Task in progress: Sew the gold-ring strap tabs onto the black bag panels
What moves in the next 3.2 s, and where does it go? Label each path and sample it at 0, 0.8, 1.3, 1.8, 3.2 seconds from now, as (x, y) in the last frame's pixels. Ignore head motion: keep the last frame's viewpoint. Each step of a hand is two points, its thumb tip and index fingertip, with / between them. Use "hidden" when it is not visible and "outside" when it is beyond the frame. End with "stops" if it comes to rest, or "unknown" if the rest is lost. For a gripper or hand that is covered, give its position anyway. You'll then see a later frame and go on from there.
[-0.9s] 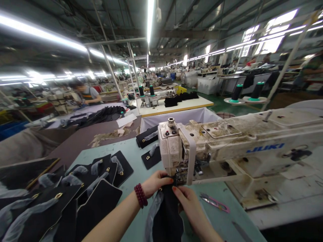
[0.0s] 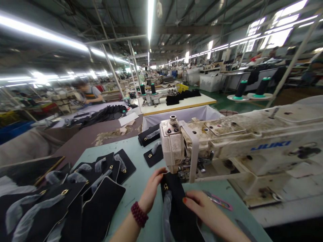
black bag panel with plastic-wrapped handle and gold rings: (179, 212) (178, 218) (177, 213) (176, 205) (172, 194)
left hand: (164, 177)/(166, 173) (179, 198)/(187, 203) (178, 195)/(184, 201) (176, 188)/(181, 187) (176, 178)/(180, 172)
right hand: (182, 198)/(189, 209) (185, 209)/(189, 225) (186, 204)/(188, 220) (184, 195)/(185, 210) (179, 181)/(182, 193)

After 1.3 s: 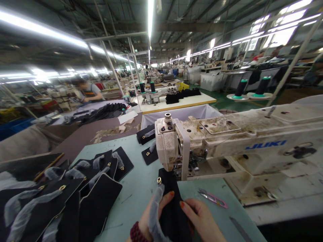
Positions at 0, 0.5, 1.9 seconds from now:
black bag panel with plastic-wrapped handle and gold rings: (172, 210) (170, 202) (167, 191)
left hand: (172, 192)/(179, 199) (171, 185)/(177, 184) (171, 175)/(175, 170)
right hand: (180, 201)/(182, 217) (178, 192)/(179, 207) (174, 178)/(177, 191)

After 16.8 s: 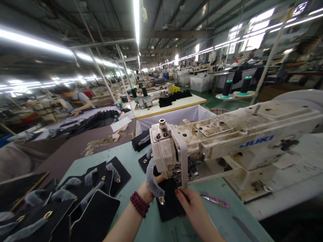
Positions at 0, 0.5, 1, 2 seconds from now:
black bag panel with plastic-wrapped handle and gold rings: (164, 185) (161, 183) (162, 185) (160, 172)
left hand: (170, 173)/(169, 161) (151, 191)/(157, 189) (171, 204)/(168, 222) (166, 186)/(165, 197)
right hand: (175, 189)/(174, 200) (177, 199)/(176, 213) (179, 205)/(179, 222) (173, 186)/(174, 199)

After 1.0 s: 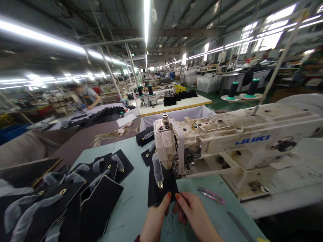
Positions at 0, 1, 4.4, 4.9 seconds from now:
black bag panel with plastic-wrapped handle and gold rings: (161, 176) (160, 165) (149, 200) (147, 199)
left hand: (169, 192)/(166, 208) (166, 177)/(164, 187) (168, 198)/(167, 178) (168, 196)/(168, 178)
right hand: (176, 193)/(175, 209) (172, 177)/(172, 189) (194, 185)/(191, 191) (174, 183)/(174, 194)

